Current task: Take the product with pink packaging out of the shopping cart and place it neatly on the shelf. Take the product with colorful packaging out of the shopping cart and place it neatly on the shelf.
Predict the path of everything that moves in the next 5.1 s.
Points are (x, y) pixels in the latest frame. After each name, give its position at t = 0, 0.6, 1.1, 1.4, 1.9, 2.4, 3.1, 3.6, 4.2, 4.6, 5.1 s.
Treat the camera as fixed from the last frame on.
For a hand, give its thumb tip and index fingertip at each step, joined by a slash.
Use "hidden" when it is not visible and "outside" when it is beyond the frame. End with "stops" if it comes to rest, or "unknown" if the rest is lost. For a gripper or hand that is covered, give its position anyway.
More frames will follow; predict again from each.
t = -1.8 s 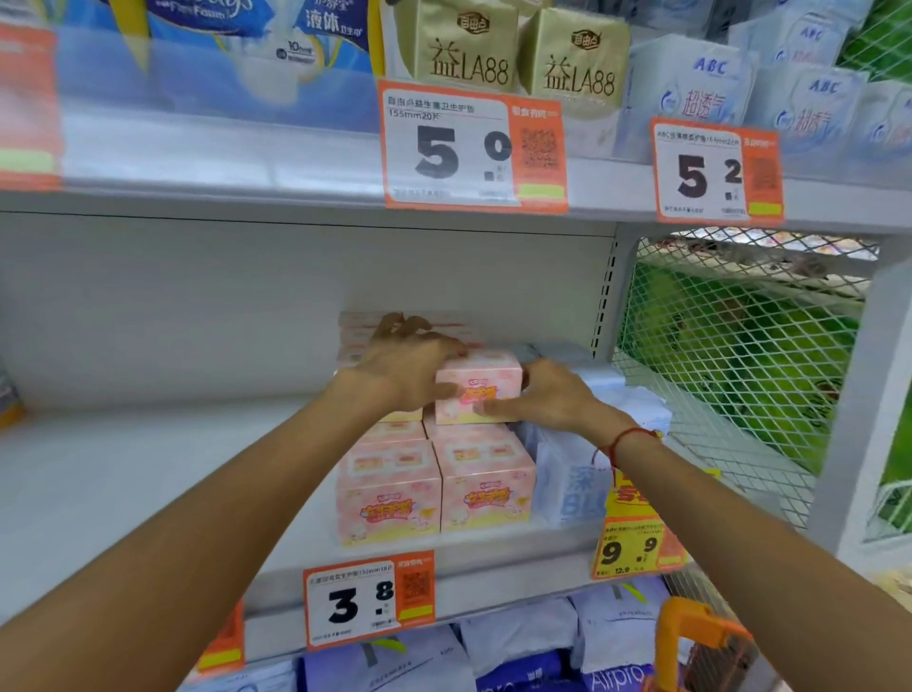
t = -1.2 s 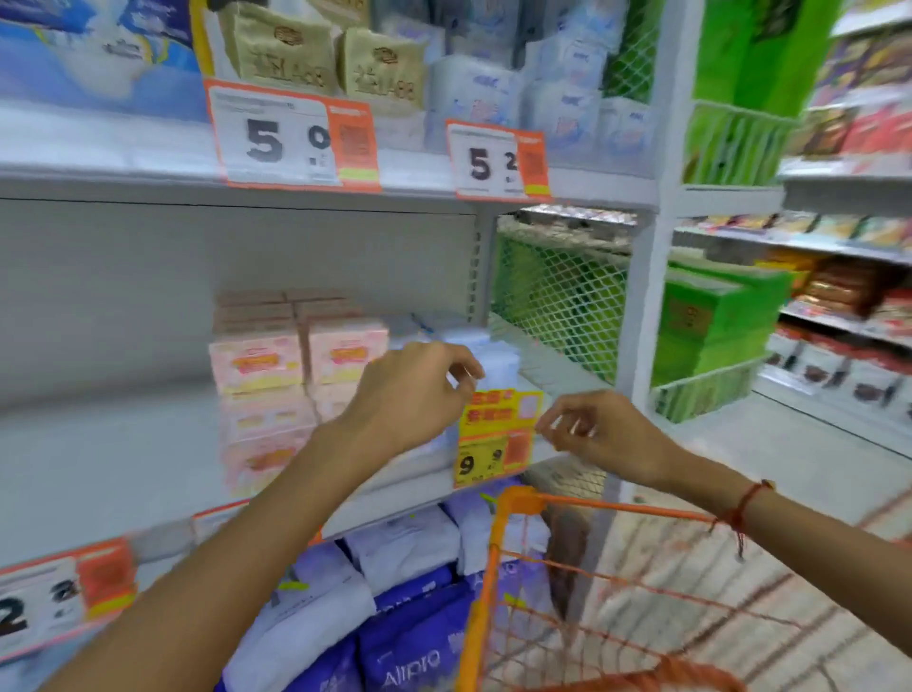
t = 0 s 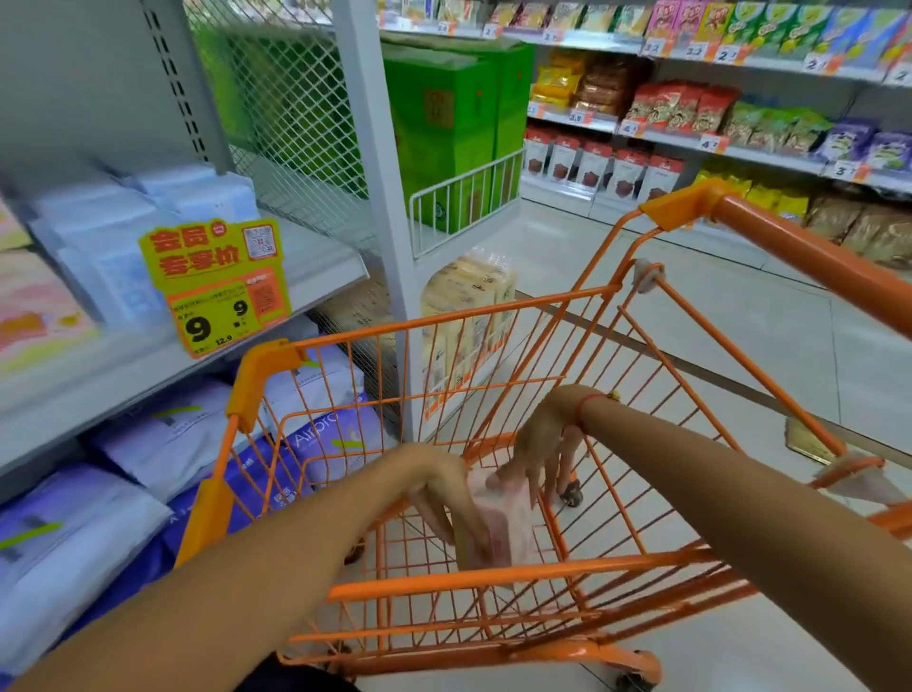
pink box of pads: (496, 521) (394, 326) (203, 264) (91, 254) outside outside outside stops
left hand: (490, 536)/(473, 518) (383, 295)/(387, 291) (162, 305)/(146, 216) (13, 297)/(23, 270) outside outside outside unknown
right hand: (525, 437)/(534, 422) (417, 262)/(384, 317) (210, 184)/(185, 258) (114, 194)/(65, 240) outside outside outside unknown

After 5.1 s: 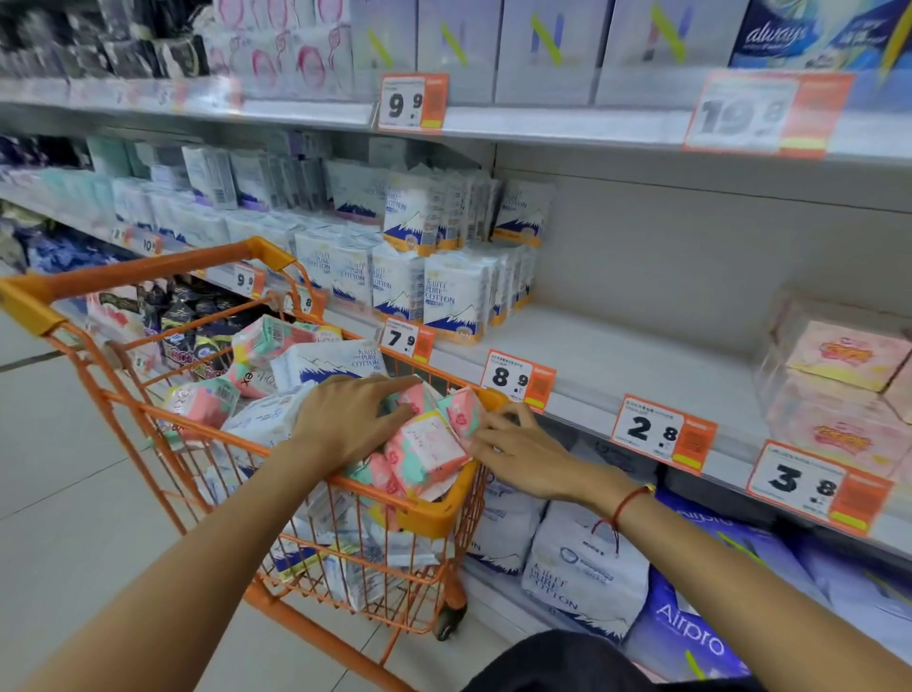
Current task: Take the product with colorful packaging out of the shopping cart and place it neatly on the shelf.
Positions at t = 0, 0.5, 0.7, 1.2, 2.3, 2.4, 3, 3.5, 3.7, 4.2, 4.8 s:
colorful Kotex pack: (463, 412) (450, 398) (454, 403) (468, 355) (661, 348) (691, 337) (684, 357) (682, 364) (684, 357) (650, 340) (689, 331)
colorful Kotex pack: (426, 451) (426, 451) (426, 451) (426, 451) (569, 287) (605, 294) (638, 329) (644, 341) (651, 339) (647, 324) (706, 312)
left hand: (420, 399)/(426, 367) (392, 368)/(411, 353) (409, 387)/(427, 375) (421, 345)/(431, 335) (579, 287)/(560, 288) (610, 291)/(602, 293) (637, 331)/(640, 331) (637, 352)/(638, 340) (648, 350)/(647, 339) (649, 355)/(652, 327) (668, 338)/(674, 338)
right hand: (462, 440)/(469, 464) (451, 418)/(447, 370) (451, 428)/(460, 384) (485, 361)/(469, 348) (636, 332)/(633, 346) (666, 326)/(667, 332) (672, 376)/(674, 346) (690, 367)/(691, 338) (686, 376)/(687, 331) (657, 361)/(661, 311) (698, 344)/(710, 312)

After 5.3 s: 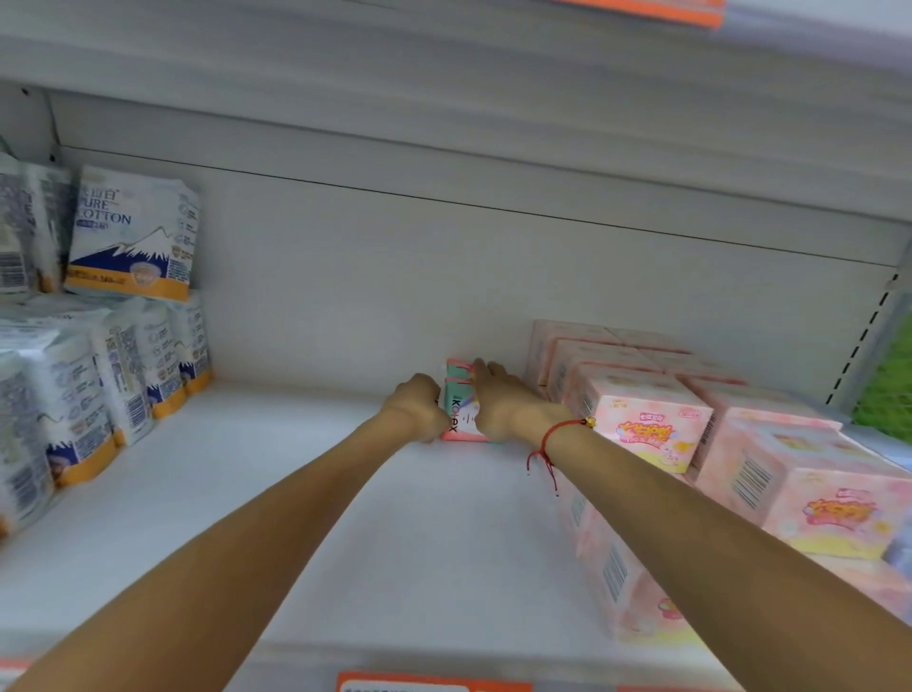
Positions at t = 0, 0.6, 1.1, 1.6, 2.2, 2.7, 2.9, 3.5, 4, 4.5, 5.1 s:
colorful Kotex pack: (465, 410) (469, 408) (474, 408) (477, 409) (487, 395) stops
colorful Kotex pack: (463, 368) (463, 367) (470, 366) (484, 372) stops
left hand: (442, 423)/(443, 422) (459, 423)/(452, 415) (467, 424)/(462, 406) (444, 419)/(426, 379) outside unknown
right hand: (474, 411)/(480, 354) (485, 405)/(476, 368) (494, 405)/(486, 375) (495, 418)/(490, 370) outside unknown

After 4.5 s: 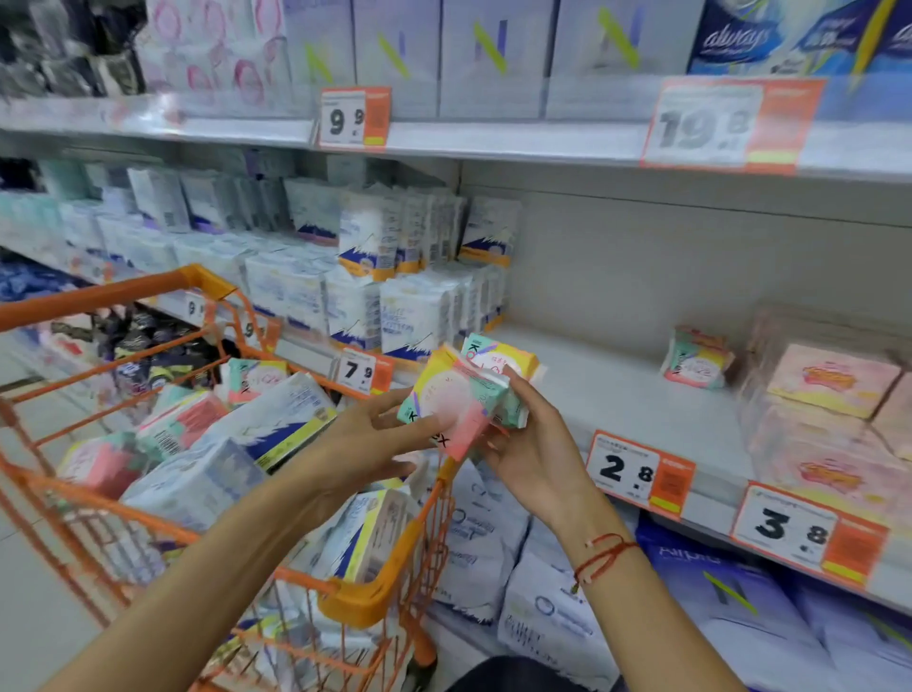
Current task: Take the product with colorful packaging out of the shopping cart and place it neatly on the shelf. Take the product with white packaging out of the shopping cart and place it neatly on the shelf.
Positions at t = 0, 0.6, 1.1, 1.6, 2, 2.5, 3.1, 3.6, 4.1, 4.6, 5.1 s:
colorful Kotex pack: (502, 371) (662, 378) (678, 377) (681, 368) (696, 360) stops
colorful Kotex pack: (452, 401) (600, 379) (606, 388) (610, 389) (623, 394) (685, 392) (682, 376) (689, 383) stops
colorful Kotex pack: (100, 467) (100, 467) (100, 467) (100, 467) (100, 467) (100, 467) (100, 467) (100, 467) (100, 467) (100, 467) (123, 460)
left hand: (454, 415)/(446, 397) (616, 381)/(591, 366) (607, 391)/(579, 360) (610, 394)/(585, 359) (609, 396)/(597, 362) (605, 416)/(608, 388) (601, 386)/(607, 371) (413, 413)/(422, 398) (246, 457)/(187, 429) (194, 478)/(233, 434) (132, 445)/(123, 433)
right hand: (496, 376)/(473, 375) (645, 393)/(665, 362) (701, 382)/(695, 353) (708, 374)/(699, 346) (623, 405)/(609, 359) (685, 395)/(688, 355) (668, 371)/(669, 338) (480, 436)/(469, 433) (333, 510)/(321, 461) (263, 399)/(250, 380) (163, 450)/(173, 384)

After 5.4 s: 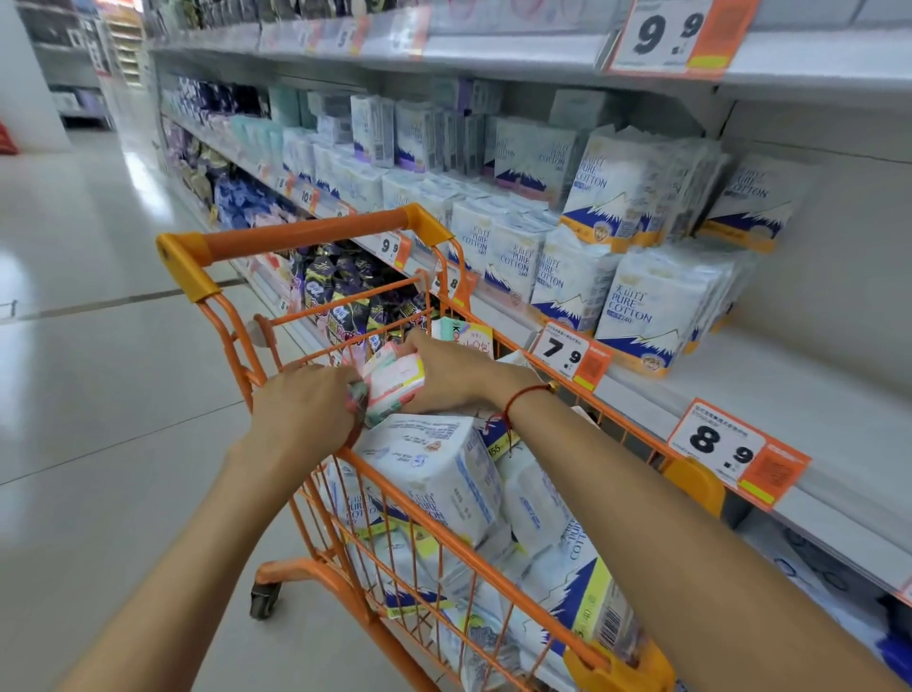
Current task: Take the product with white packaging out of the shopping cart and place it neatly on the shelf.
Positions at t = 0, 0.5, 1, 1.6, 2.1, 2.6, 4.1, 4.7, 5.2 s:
colorful Kotex pack: (352, 395) (355, 379) (469, 314) (821, 391) (793, 389) (793, 389) (793, 389) (793, 389) (841, 412)
colorful Kotex pack: (393, 382) (395, 379) (578, 347) outside outside outside outside outside outside
colorful Kotex pack: (379, 360) (378, 362) (556, 298) outside outside outside outside outside outside
left hand: (353, 394)/(364, 370) (348, 380)/(366, 333) (471, 306)/(474, 252) (821, 387)/(847, 352) (872, 462)/outside outside outside outside (832, 429)/(793, 368)
right hand: (393, 407)/(399, 350) (392, 397)/(397, 353) (560, 361)/(576, 305) outside outside outside outside outside outside

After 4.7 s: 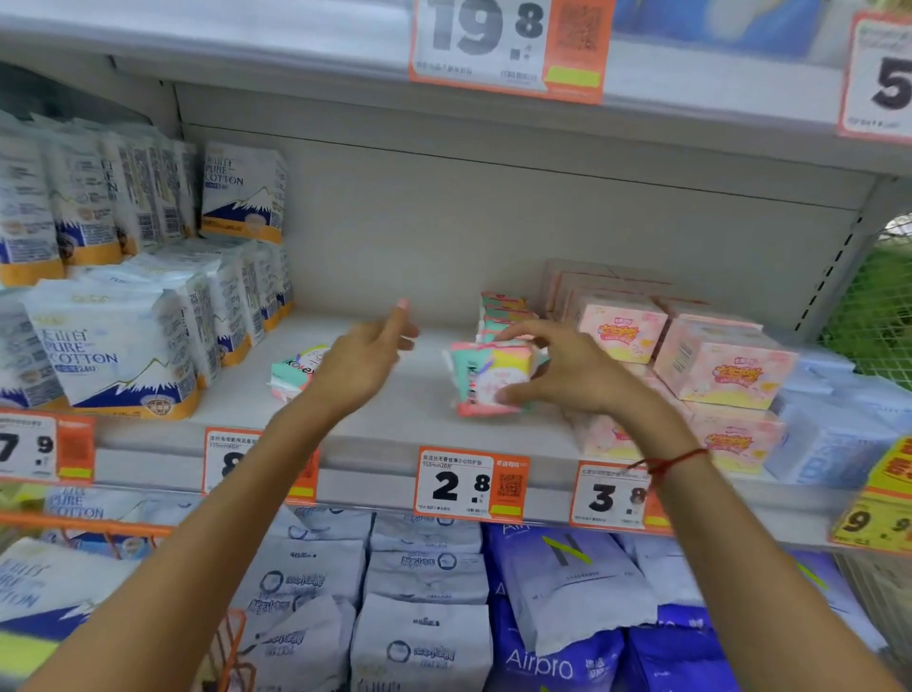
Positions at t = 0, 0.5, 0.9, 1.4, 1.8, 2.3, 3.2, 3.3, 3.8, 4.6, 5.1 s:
colorful Kotex pack: (299, 374) (340, 377) (392, 396) (435, 357) (507, 370) (516, 363) (535, 430) (534, 428) (534, 427) (543, 427) (543, 427)
colorful Kotex pack: (490, 378) (502, 402) (507, 403) (513, 403) (532, 391) stops
left hand: (414, 302)/(427, 335) (356, 389)/(318, 345) (405, 417)/(373, 361) (427, 357)/(427, 353) (464, 324)/(484, 361) (482, 339)/(501, 356) (496, 406)/(502, 403) (497, 405)/(500, 401) (501, 411)/(494, 369) (80, 512)/(83, 507) (54, 675)/(70, 616)
right hand: (494, 393)/(493, 338) (504, 418)/(512, 363) (519, 410)/(516, 360) (523, 402)/(527, 353) (513, 370)/(499, 353) (578, 352)/(570, 284) (550, 432)/(533, 379) (551, 428)/(537, 381) (545, 430)/(540, 377) (209, 499)/(181, 478) (82, 595)/(99, 614)

